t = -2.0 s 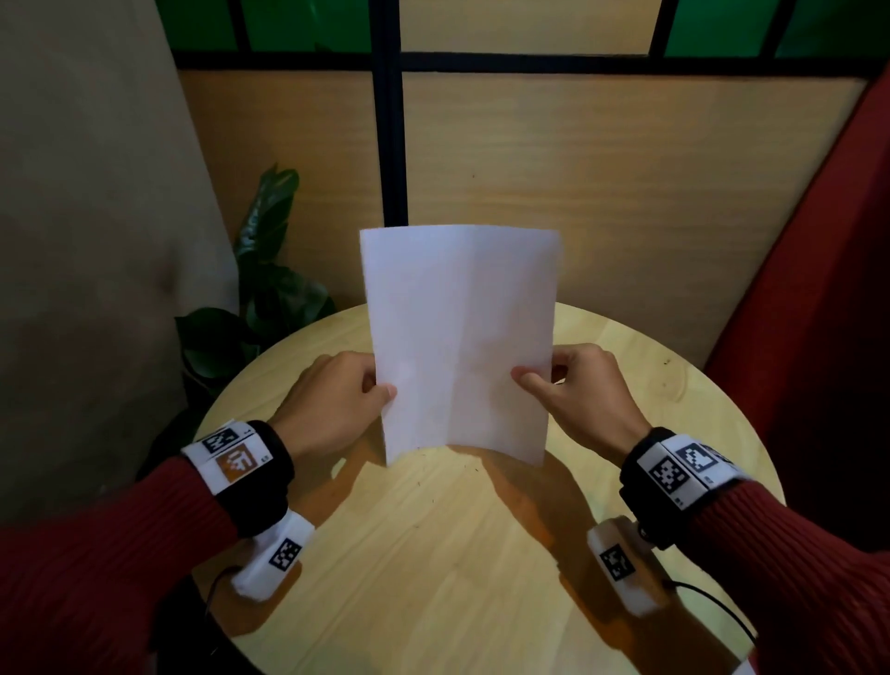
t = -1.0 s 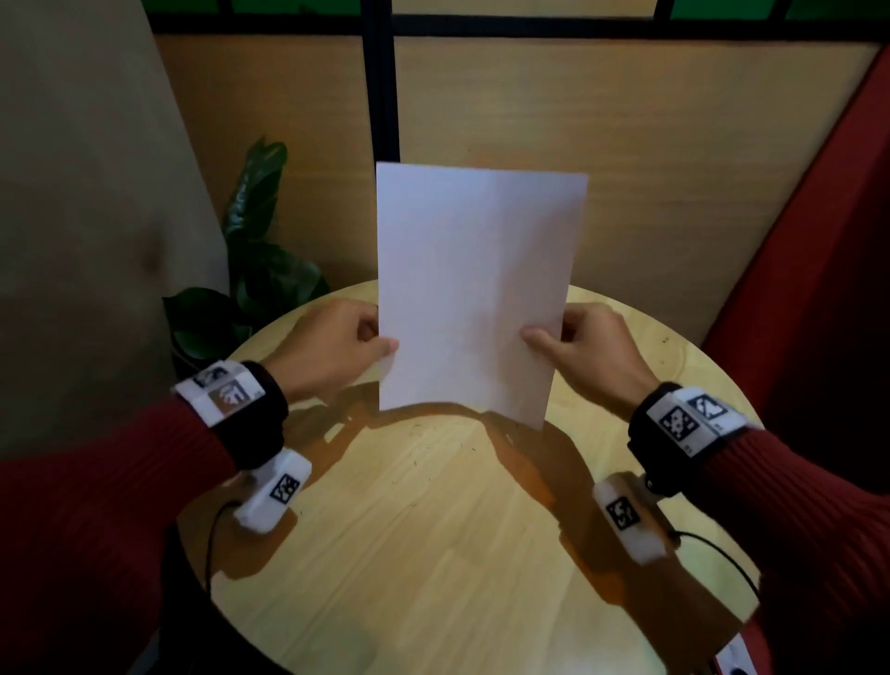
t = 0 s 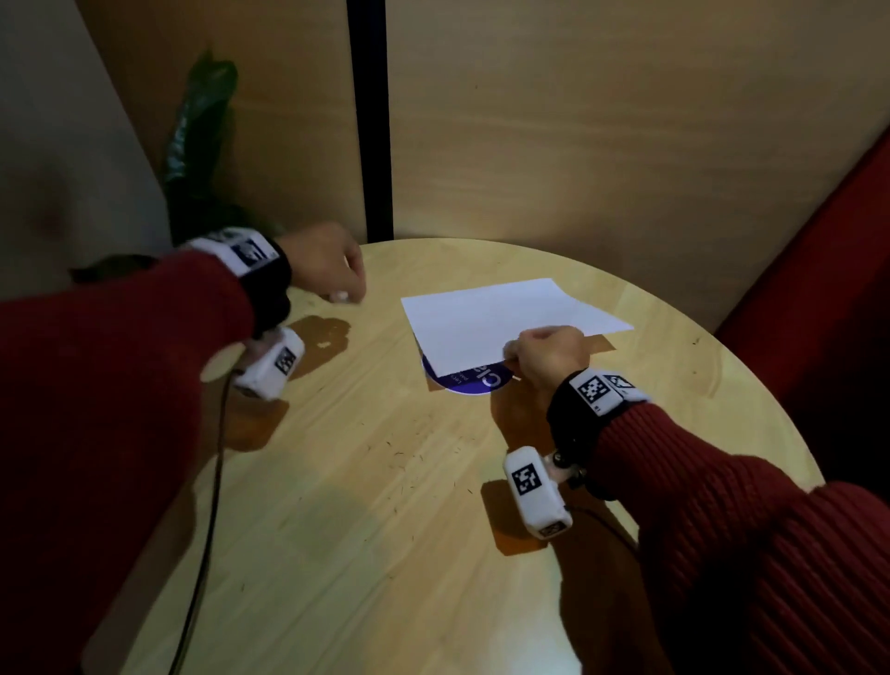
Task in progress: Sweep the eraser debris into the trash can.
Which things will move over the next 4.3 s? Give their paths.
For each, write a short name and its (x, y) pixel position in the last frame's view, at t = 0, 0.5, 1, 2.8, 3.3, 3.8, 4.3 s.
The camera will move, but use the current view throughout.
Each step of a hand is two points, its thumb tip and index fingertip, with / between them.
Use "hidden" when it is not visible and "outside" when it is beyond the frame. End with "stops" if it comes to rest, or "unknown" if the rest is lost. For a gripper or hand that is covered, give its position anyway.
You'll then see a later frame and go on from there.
small white eraser: (341, 296) (353, 317) (365, 336) stops
dark eraser debris: (414, 463) (414, 463) (414, 463) (414, 463) (333, 532) outside outside
left hand: (353, 298)/(354, 294) (381, 343)/(369, 330) (339, 349)/(333, 349) unknown
right hand: (504, 352)/(515, 343) (476, 365)/(500, 360) (514, 409)/(581, 380) unknown

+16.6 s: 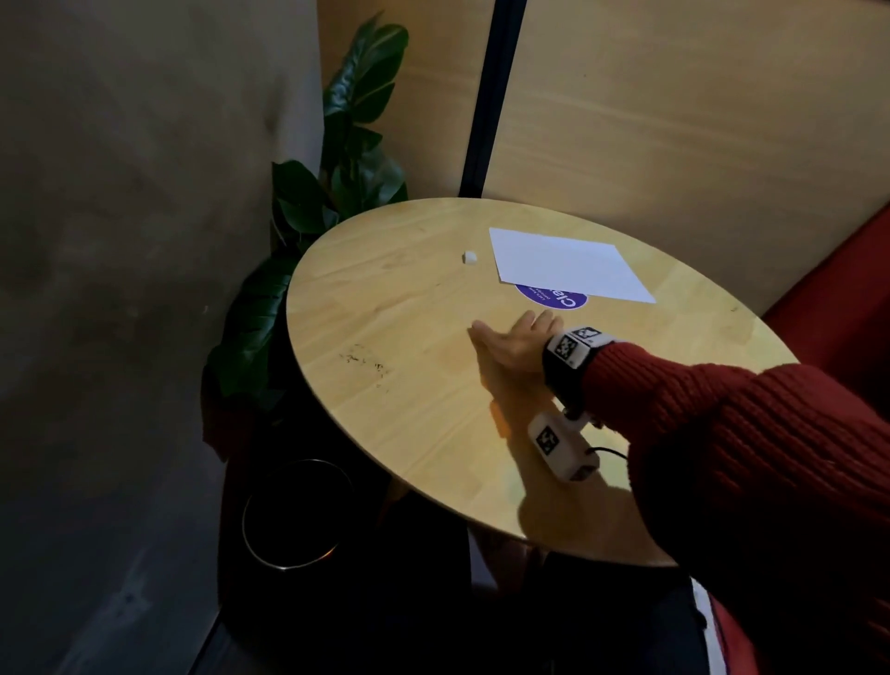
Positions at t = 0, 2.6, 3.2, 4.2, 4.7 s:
black trash can with metal rim: (296, 514) (302, 498) (283, 451) (269, 463) (255, 460)
dark eraser debris: (366, 363) (366, 363) (366, 363) (314, 384) (345, 358)

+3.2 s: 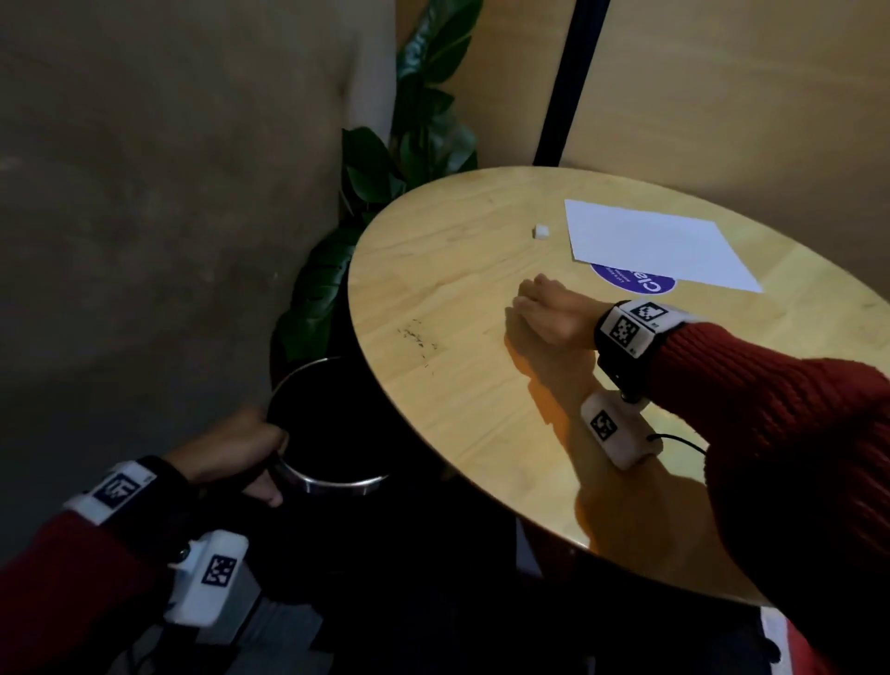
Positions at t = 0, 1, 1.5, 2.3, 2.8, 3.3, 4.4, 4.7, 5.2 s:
black trash can with metal rim: (334, 423) (315, 437) (303, 432) (317, 415) (313, 408) (316, 409) (323, 406) (315, 394) (301, 397)
dark eraser debris: (419, 340) (369, 358) (401, 333) hidden hidden hidden hidden hidden hidden
left hand: (270, 462)/(275, 476) (266, 443)/(269, 461) (268, 435)/(270, 456) (275, 431)/(279, 443) (275, 431)/(280, 439) (281, 428)/(286, 440) (299, 419)/(292, 429) (279, 415)/(280, 427) (272, 418)/(275, 434)
right hand: (521, 299)/(530, 315) (334, 368)/(377, 309) (313, 448)/(344, 363) (372, 350)/(408, 290) (313, 401)/(334, 338) (311, 426)/(313, 366) (297, 428)/(312, 367) (366, 330)/(416, 281) (367, 317)/(401, 275)

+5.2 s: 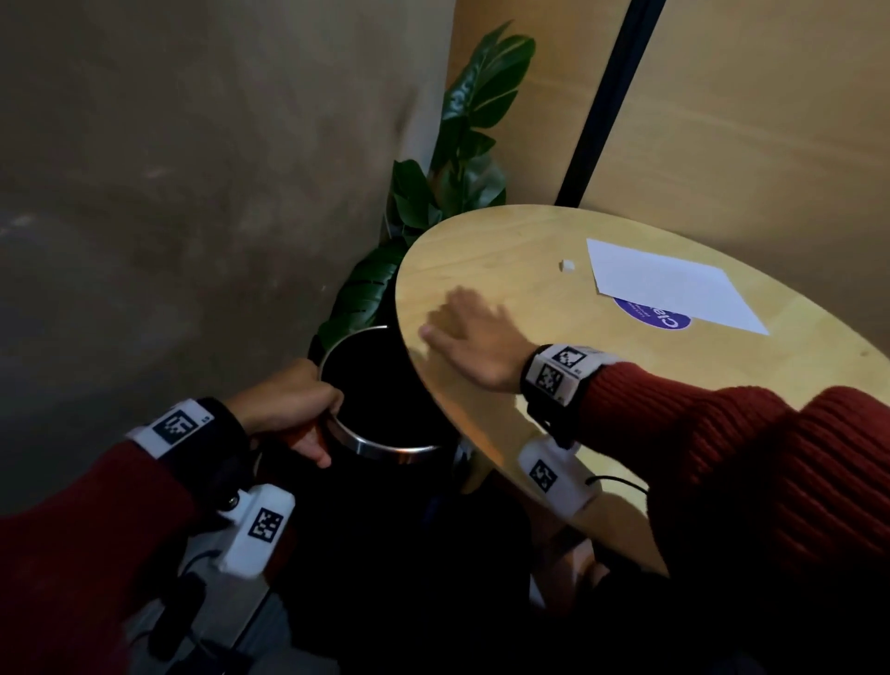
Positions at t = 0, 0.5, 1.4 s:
black trash can with metal rim: (385, 392) (380, 406) (372, 486)
left hand: (323, 417)/(322, 433) (324, 420)/(327, 443) (328, 519)/(341, 518)
right hand: (422, 329)/(449, 294) (340, 378)/(379, 344) (542, 339)/(553, 318)

